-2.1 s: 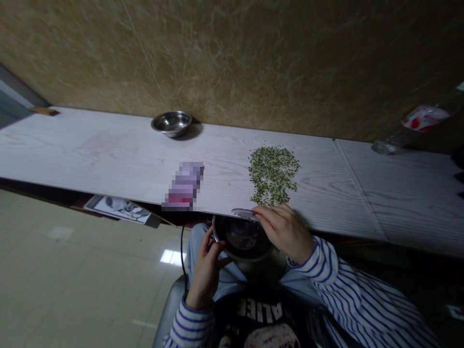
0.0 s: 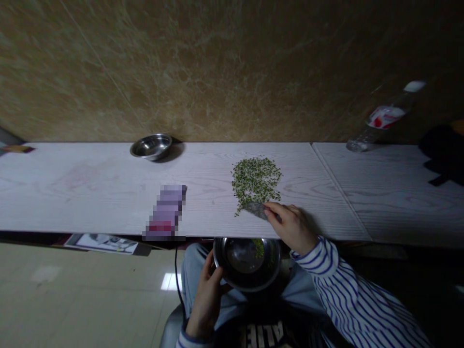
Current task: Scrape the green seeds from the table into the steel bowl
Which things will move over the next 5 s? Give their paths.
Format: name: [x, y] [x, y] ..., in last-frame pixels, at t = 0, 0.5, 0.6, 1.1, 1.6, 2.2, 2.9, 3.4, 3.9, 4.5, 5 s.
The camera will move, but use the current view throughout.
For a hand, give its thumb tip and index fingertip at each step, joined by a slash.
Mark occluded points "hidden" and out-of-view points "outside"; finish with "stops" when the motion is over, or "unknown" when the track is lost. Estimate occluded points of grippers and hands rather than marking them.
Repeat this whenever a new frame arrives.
clear plastic scraper: [255, 209] [263, 200] [264, 202] [258, 210] [257, 214] [258, 215] [259, 216] [260, 215] [260, 217] [275, 213] [275, 216]
right hand: [268, 210]/[261, 206] [274, 200]/[268, 196] [273, 200]/[267, 196] [269, 210]/[263, 207] [270, 216]/[263, 212] [271, 217]/[263, 214] [272, 219]/[264, 216] [274, 219]/[266, 215] [274, 221]/[267, 216] [287, 217]/[281, 212] [287, 220]/[281, 214]

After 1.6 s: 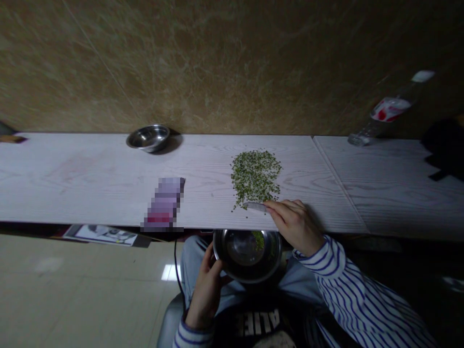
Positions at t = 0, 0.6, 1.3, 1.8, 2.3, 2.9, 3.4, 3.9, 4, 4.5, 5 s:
clear plastic scraper: [256, 207] [257, 207] [258, 208] [259, 208] [259, 210] [274, 205] [274, 209] [275, 210] [274, 210] [273, 214] [273, 214]
right hand: [269, 208]/[262, 205] [270, 210]/[262, 207] [271, 212]/[263, 209] [273, 212]/[265, 207] [273, 213]/[266, 209] [286, 210]/[280, 204] [286, 213]/[280, 207] [288, 214]/[281, 208] stops

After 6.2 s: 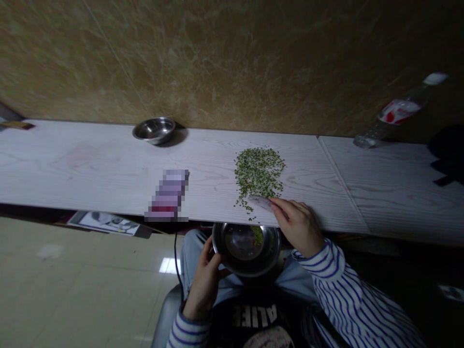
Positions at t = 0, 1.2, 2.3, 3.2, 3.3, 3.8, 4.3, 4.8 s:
large steel bowl: [246, 247] [241, 246] [241, 245] [239, 245] [239, 245] [237, 245] [241, 246] [253, 252]
clear plastic scraper: [262, 203] [253, 204] [253, 203] [252, 202] [251, 202] [243, 206] [243, 222] [290, 203]
right hand: [274, 206]/[266, 201] [264, 205]/[258, 201] [266, 205]/[259, 201] [263, 201]/[256, 199] [263, 202]/[256, 200] [256, 204]/[249, 203] [257, 218]/[250, 217] [302, 206]/[295, 201]

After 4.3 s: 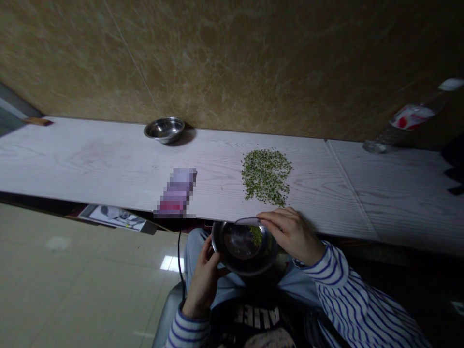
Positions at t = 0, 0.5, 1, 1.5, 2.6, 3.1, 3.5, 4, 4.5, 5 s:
large steel bowl: [245, 246] [257, 253] [258, 256] [258, 253] [263, 253] stops
clear plastic scraper: [249, 222] [296, 205] [280, 203] [292, 185] [295, 204] [302, 206] [304, 207] [303, 211] stops
left hand: [224, 248]/[216, 232] [233, 250]/[226, 234] [235, 251]/[227, 235] [234, 248]/[226, 234] [240, 248]/[231, 234] stops
right hand: [263, 220]/[255, 218] [308, 209]/[302, 204] [292, 200]/[283, 198] [299, 185]/[292, 181] [306, 203]/[299, 199] [316, 207]/[308, 203] [318, 209]/[311, 204] [318, 213]/[311, 208] [314, 211]/[307, 206] [318, 214]/[311, 209]

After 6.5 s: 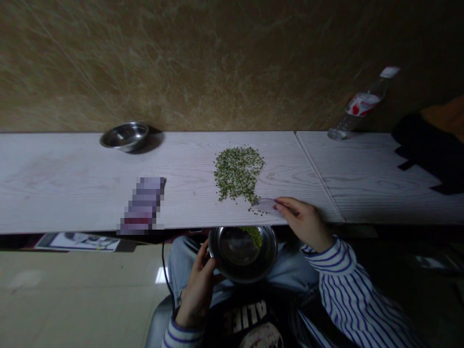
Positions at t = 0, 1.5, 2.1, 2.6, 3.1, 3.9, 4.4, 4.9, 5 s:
clear plastic scraper: [268, 205] [278, 209] [266, 202] [271, 188] [268, 197] [273, 201] [271, 204] [277, 205] [278, 207]
right hand: [279, 206]/[272, 202] [291, 210]/[285, 204] [276, 200]/[268, 197] [280, 188]/[275, 184] [278, 197]/[273, 193] [282, 201]/[278, 197] [281, 203]/[276, 199] [289, 205]/[286, 201] [290, 207]/[287, 202]

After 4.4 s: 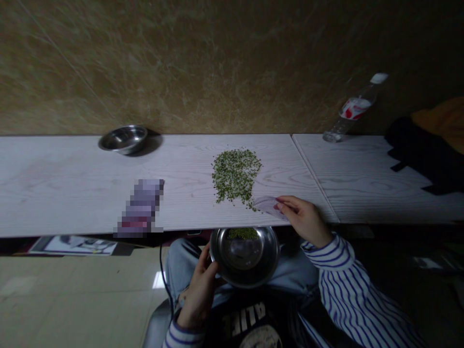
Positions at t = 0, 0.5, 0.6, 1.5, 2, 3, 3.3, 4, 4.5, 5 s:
large steel bowl: [244, 255] [245, 256] [245, 256] [244, 256] [242, 255] [238, 256] [238, 256] [237, 256] [232, 258] [231, 258]
clear plastic scraper: [268, 205] [274, 206] [275, 208] [271, 207] [270, 210] [268, 203] [263, 204] [259, 204] [249, 209] [245, 203]
left hand: [222, 256]/[214, 240] [222, 255]/[215, 240] [222, 256]/[214, 241] [221, 257]/[214, 240] [219, 258]/[211, 241] [215, 258]/[208, 240] [215, 258]/[207, 240] [212, 258]/[206, 242] [208, 260]/[202, 243] [207, 261]/[202, 243]
right hand: [277, 204]/[273, 200] [285, 206]/[282, 202] [286, 208]/[284, 203] [282, 207]/[276, 202] [281, 210]/[276, 205] [278, 202]/[273, 198] [273, 203]/[267, 199] [269, 203]/[263, 200] [260, 205]/[253, 203] [256, 201]/[248, 199]

